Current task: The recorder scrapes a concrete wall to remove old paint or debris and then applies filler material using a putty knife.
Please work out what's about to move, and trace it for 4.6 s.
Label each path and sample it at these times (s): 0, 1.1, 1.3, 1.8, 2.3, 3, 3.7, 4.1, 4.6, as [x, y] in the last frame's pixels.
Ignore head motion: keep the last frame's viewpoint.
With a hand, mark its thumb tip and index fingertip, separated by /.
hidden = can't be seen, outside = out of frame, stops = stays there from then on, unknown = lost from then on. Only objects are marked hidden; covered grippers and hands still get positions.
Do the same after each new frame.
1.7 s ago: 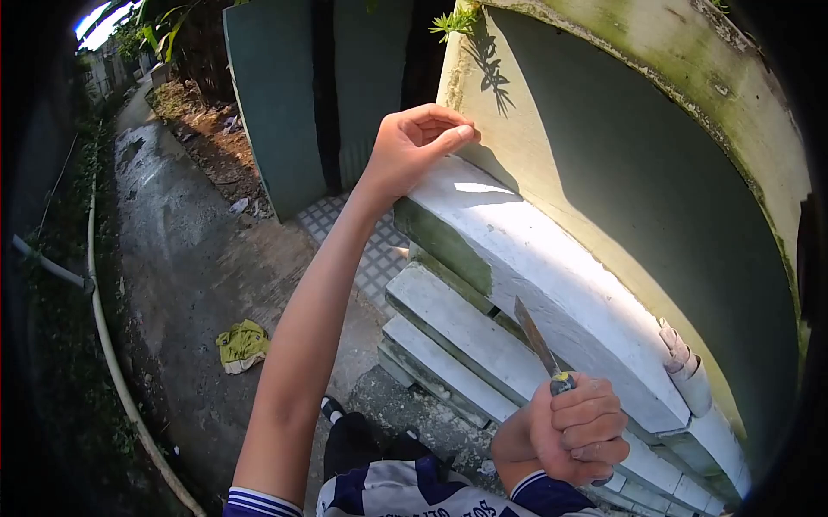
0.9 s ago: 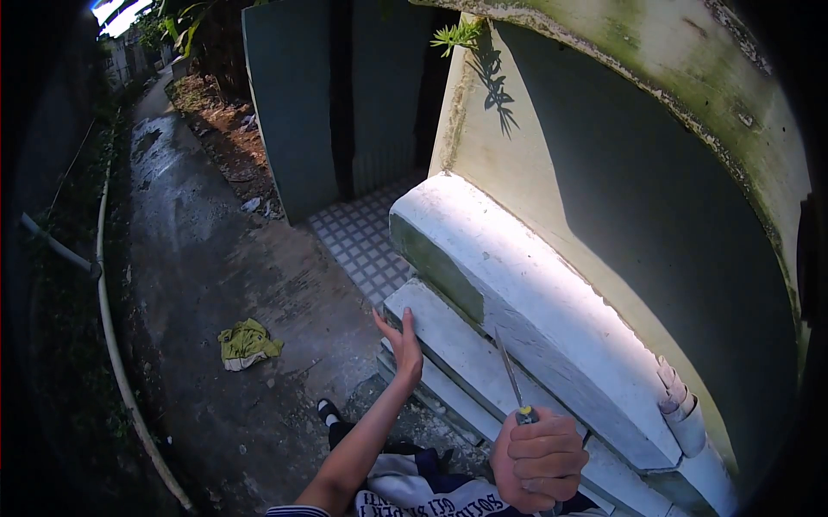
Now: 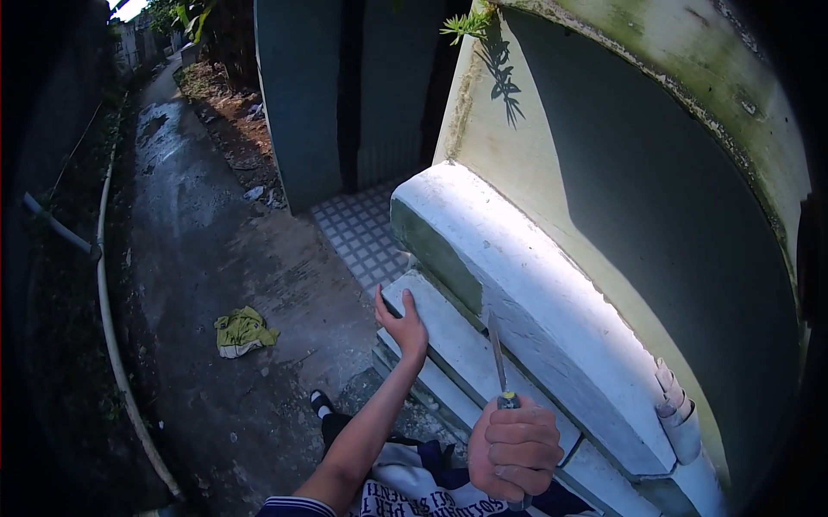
putty knife with dark blue and yellow handle: [507, 398] [505, 388] [518, 420] [479, 342] [516, 413] [501, 385] [496, 420] [512, 419] [505, 418]
right hand: [491, 470]/[492, 447] [508, 481]/[499, 448] [509, 476]/[500, 443] [493, 414]/[488, 404] [507, 492]/[504, 466] [455, 459]/[487, 448] [492, 459]/[486, 466] [488, 473]/[489, 453] [497, 493]/[494, 472]

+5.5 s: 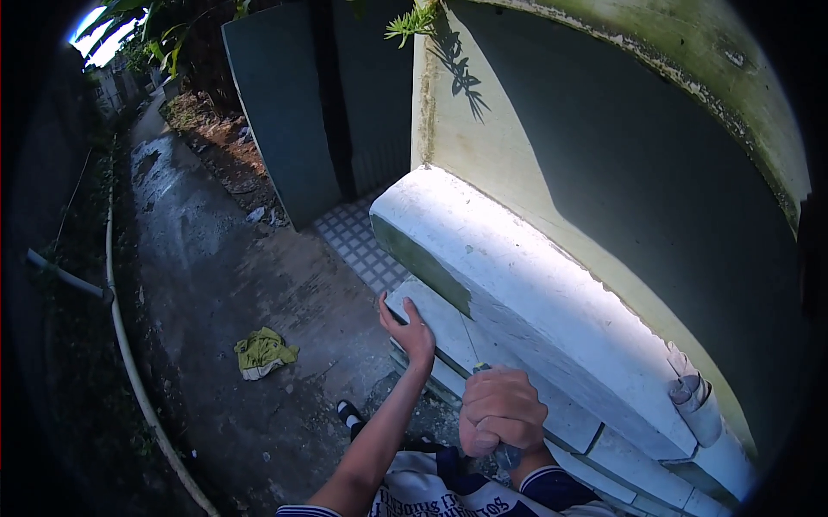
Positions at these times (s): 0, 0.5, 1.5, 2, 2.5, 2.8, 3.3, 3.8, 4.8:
putty knife with dark blue and yellow handle: [481, 368] [505, 399] [512, 418] [495, 392] [488, 378] [488, 395] [495, 387] [515, 375] [501, 387]
left hand: [406, 302]/[385, 295] [407, 301]/[385, 294] [414, 301]/[392, 294] [418, 301]/[395, 293] [417, 300]/[394, 292] [414, 299]/[391, 292] [412, 297]/[388, 291] [373, 308]/[362, 299] [351, 331]/[348, 319]
right hand: [475, 423]/[482, 425] [508, 474]/[505, 458] [459, 399]/[472, 389] [492, 461]/[498, 452] [465, 459]/[483, 458] [486, 501]/[490, 473] [458, 481]/[480, 468] [460, 454]/[478, 448] [466, 460]/[475, 450]

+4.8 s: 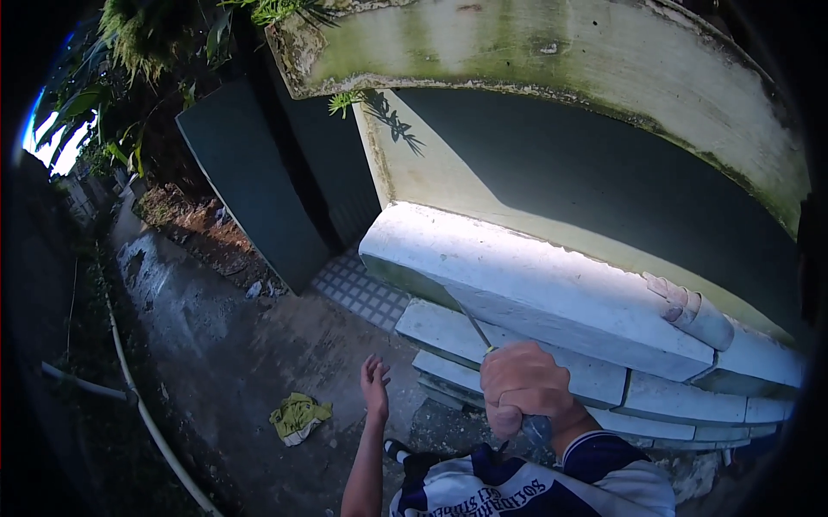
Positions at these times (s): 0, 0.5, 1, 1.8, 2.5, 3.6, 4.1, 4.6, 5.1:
putty knife with dark blue and yellow handle: [493, 352] [493, 355] [508, 371] [509, 378] [466, 383] [484, 404] [428, 332] [470, 337] [475, 362]
left hand: [366, 370]/[361, 361] [410, 301]/[401, 297] [408, 300]/[404, 297] [410, 301]/[406, 297] [407, 302]/[402, 301] [414, 300]/[407, 283] stops
right hand: [487, 417]/[493, 410] [490, 409]/[502, 410] [519, 404]/[517, 408] [522, 420]/[521, 412] [457, 423]/[467, 420] [467, 429]/[505, 404] [372, 288]/[404, 321] [431, 291]/[442, 310] [451, 334]/[465, 353]

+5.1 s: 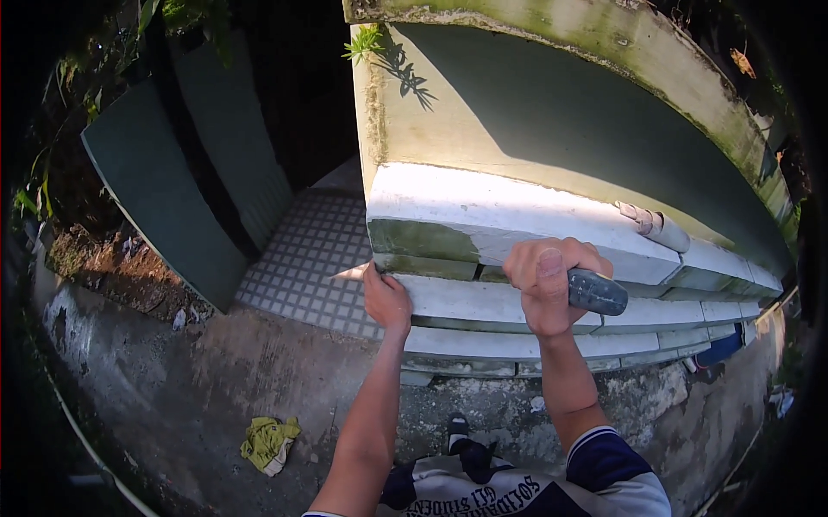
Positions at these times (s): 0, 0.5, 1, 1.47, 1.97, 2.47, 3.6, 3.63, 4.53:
putty knife with dark blue and yellow handle: [556, 280] [527, 303] [535, 305] [521, 291] [543, 297] [542, 294] [538, 307] [536, 306] [531, 299]
right hand: [535, 260]/[534, 281] [581, 340]/[562, 329] [586, 349]/[567, 350] [576, 329]/[553, 336] [600, 324]/[580, 340] [600, 335]/[573, 339] [579, 343]/[555, 347] [584, 341]/[558, 347] [590, 337]/[563, 343]

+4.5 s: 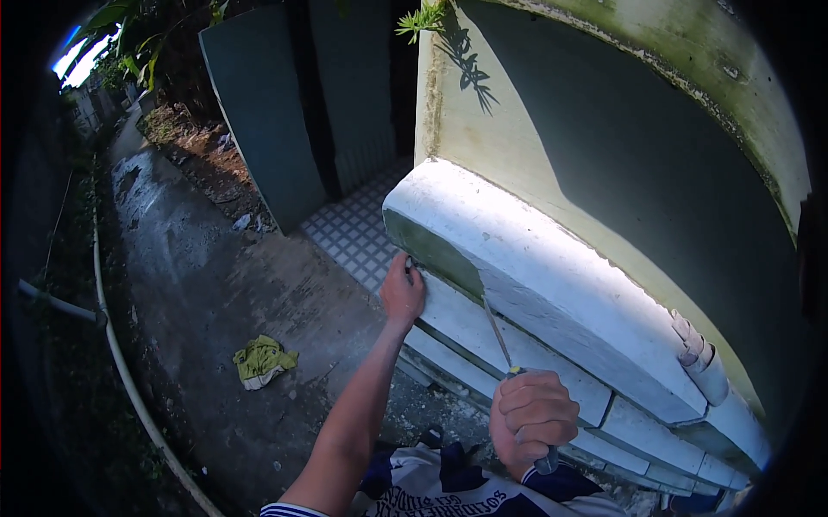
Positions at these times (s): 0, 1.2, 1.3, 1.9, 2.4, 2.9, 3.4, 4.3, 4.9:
putty knife with dark blue and yellow handle: [515, 372] [489, 331] [514, 373] [522, 356] [518, 352] [516, 345] [511, 346] [514, 346] [528, 358]
right hand: [543, 452]/[523, 435] [526, 409]/[511, 398] [533, 449]/[516, 428] [561, 457]/[536, 439] [547, 451]/[529, 426] [558, 451]/[541, 422] [551, 453]/[533, 431] [537, 434]/[529, 420] [552, 441]/[533, 420]

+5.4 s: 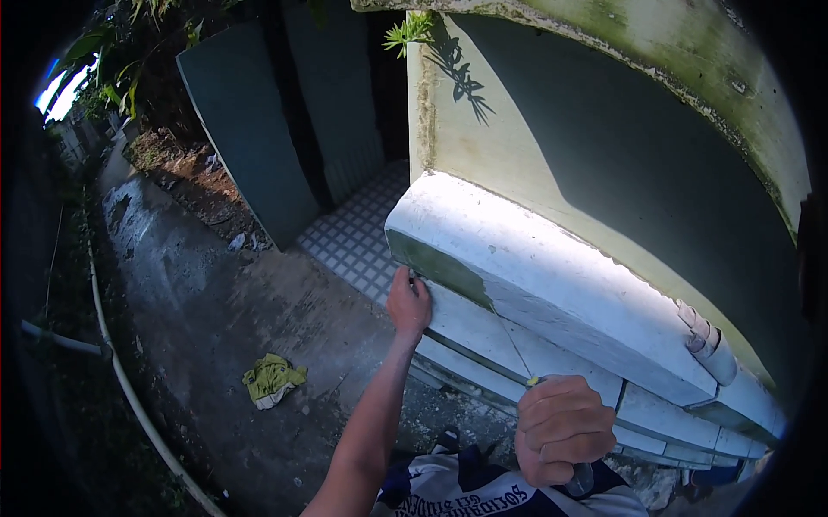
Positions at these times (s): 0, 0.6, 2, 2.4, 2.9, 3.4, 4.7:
putty knife with dark blue and yellow handle: [534, 383] [521, 357] [536, 368] [534, 373] [538, 398] [529, 379] [541, 375]
right hand: [537, 452]/[531, 439] [517, 413]/[519, 410] [557, 452]/[550, 436] [550, 454]/[540, 429] [538, 477]/[534, 452] [506, 462]/[516, 448] [558, 414]/[544, 410]

